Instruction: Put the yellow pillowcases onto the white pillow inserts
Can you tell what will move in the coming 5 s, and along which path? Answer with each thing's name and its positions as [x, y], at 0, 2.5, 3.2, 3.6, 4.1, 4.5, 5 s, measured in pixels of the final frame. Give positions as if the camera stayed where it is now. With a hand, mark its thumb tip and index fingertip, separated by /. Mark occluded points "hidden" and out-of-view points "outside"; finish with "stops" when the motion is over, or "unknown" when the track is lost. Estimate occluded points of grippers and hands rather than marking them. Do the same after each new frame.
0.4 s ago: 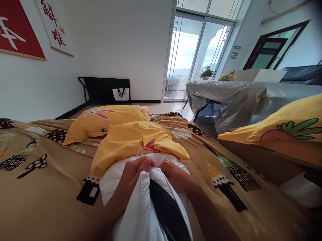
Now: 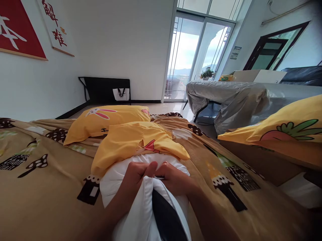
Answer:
white pillow insert: [146, 199] [151, 189] [147, 188] [145, 178] [145, 186] [147, 185] [146, 189]
left hand: [156, 162]/[145, 182] [148, 141]/[151, 149] [130, 155]/[132, 153] [126, 152]/[130, 148] [128, 147]/[128, 147] [129, 150]/[130, 148] [133, 149]/[134, 150]
right hand: [148, 185]/[161, 189] [157, 165]/[158, 165] [149, 164]/[151, 164] [143, 154]/[145, 150] [142, 167]/[144, 161] [143, 162]/[141, 156] [141, 163]/[142, 160]

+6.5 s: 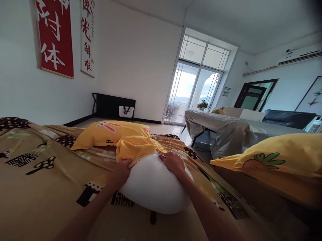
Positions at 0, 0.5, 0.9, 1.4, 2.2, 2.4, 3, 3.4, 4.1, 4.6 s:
white pillow insert: [156, 184] [160, 180] [162, 179] [164, 177] [157, 182] [155, 186] [154, 182] [157, 180] [160, 180] [165, 179]
yellow pillowcase: [138, 147] [140, 146] [141, 145] [145, 142] [139, 147] [138, 149] [138, 149] [142, 148] [145, 145] [144, 146]
left hand: [133, 166]/[131, 169] [128, 170]/[131, 161] [135, 159]/[138, 162] [149, 154]/[141, 156] [146, 160]/[143, 160] [142, 160]/[140, 162] [130, 171]/[138, 163] [131, 170]/[134, 159] [137, 164]/[139, 159] [136, 162]/[139, 166]
right hand: [161, 156]/[163, 158] [169, 153]/[170, 157] [169, 153]/[170, 159] [172, 154]/[173, 160] [161, 155]/[164, 159] [154, 158]/[155, 162] [155, 154]/[159, 157] [163, 152]/[165, 156] [168, 152]/[169, 156] [169, 152]/[170, 155]

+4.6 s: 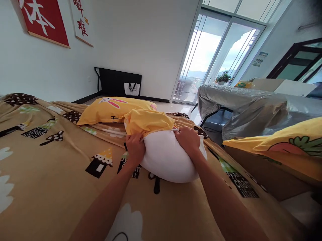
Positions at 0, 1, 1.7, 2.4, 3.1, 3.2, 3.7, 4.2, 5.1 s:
white pillow insert: [170, 156] [166, 157] [166, 157] [163, 161] [164, 162] [163, 164] [164, 181] [139, 180] [108, 201]
yellow pillowcase: [148, 123] [146, 125] [145, 125] [138, 130] [138, 132] [138, 132] [139, 135] [137, 129] hidden
left hand: [140, 139]/[143, 143] [133, 149]/[134, 144] [134, 150]/[135, 149] [132, 154]/[131, 158] [138, 152]/[139, 153] [137, 155]/[139, 155] [127, 164]/[128, 163] [99, 161]/[102, 163] unknown
right hand: [177, 130]/[178, 134] [174, 130]/[176, 134] [173, 131]/[176, 134] [159, 134]/[162, 136] [156, 137]/[157, 140] [156, 141]/[157, 142] [206, 198]/[212, 178] [164, 178]/[161, 177] outside

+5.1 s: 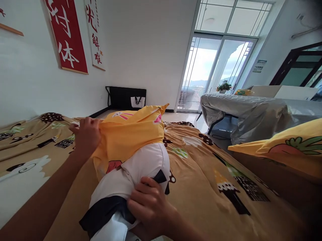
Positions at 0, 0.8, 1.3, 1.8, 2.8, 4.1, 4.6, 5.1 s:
white pillow insert: [133, 184] [139, 172] [139, 172] [136, 175] [128, 175] [158, 186] [168, 188] [167, 180]
yellow pillowcase: hidden [134, 134] [134, 136] [131, 134] [123, 141] [145, 149] [149, 149] [148, 149]
right hand: [124, 226]/[135, 214] [140, 160]/[142, 163] [140, 154]/[140, 156] [150, 173]/[159, 153] [133, 155]/[133, 148] [162, 213]/[153, 198] [172, 215]/[168, 197] [154, 200]/[157, 181]

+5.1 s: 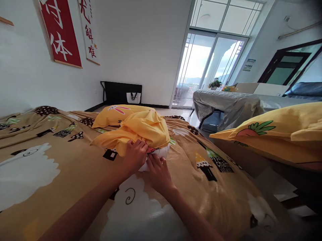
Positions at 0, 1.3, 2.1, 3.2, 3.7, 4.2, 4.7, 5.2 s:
white pillow insert: [153, 156] [151, 155] [150, 156] [151, 149] [155, 152] [156, 151] [159, 135] [161, 111]
yellow pillowcase: [138, 132] [141, 131] [139, 133] [143, 128] [147, 130] [148, 130] [146, 117] [138, 89]
left hand: [146, 151]/[147, 152] [144, 150]/[143, 147] [140, 154]/[138, 152] [143, 146]/[143, 145] [148, 146]/[147, 148] [149, 148]/[149, 151] [144, 134]/[145, 137] [155, 103]/[156, 109]
right hand: [143, 170]/[146, 157] [150, 165]/[150, 153] [144, 166]/[141, 156] [153, 156]/[151, 146] [158, 164]/[155, 152] [154, 159]/[152, 150] [148, 140]/[147, 133] [157, 110]/[156, 102]

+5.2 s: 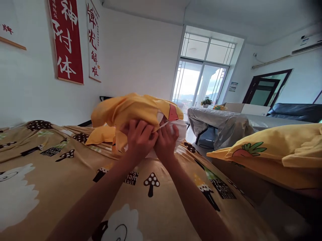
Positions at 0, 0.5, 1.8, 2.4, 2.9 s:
white pillow insert: [157, 134] [146, 133] [133, 133] [144, 130] [146, 128]
yellow pillowcase: [136, 114] [123, 104] [113, 110] stops
left hand: [151, 127]/[152, 134] [132, 112]/[133, 115] [101, 133]/[101, 130] [113, 147]/[120, 148] [113, 149]/[119, 148]
right hand: [154, 133]/[152, 124] [146, 139]/[157, 124] [130, 135]/[137, 121] [121, 145]/[116, 137] [122, 145]/[117, 140]

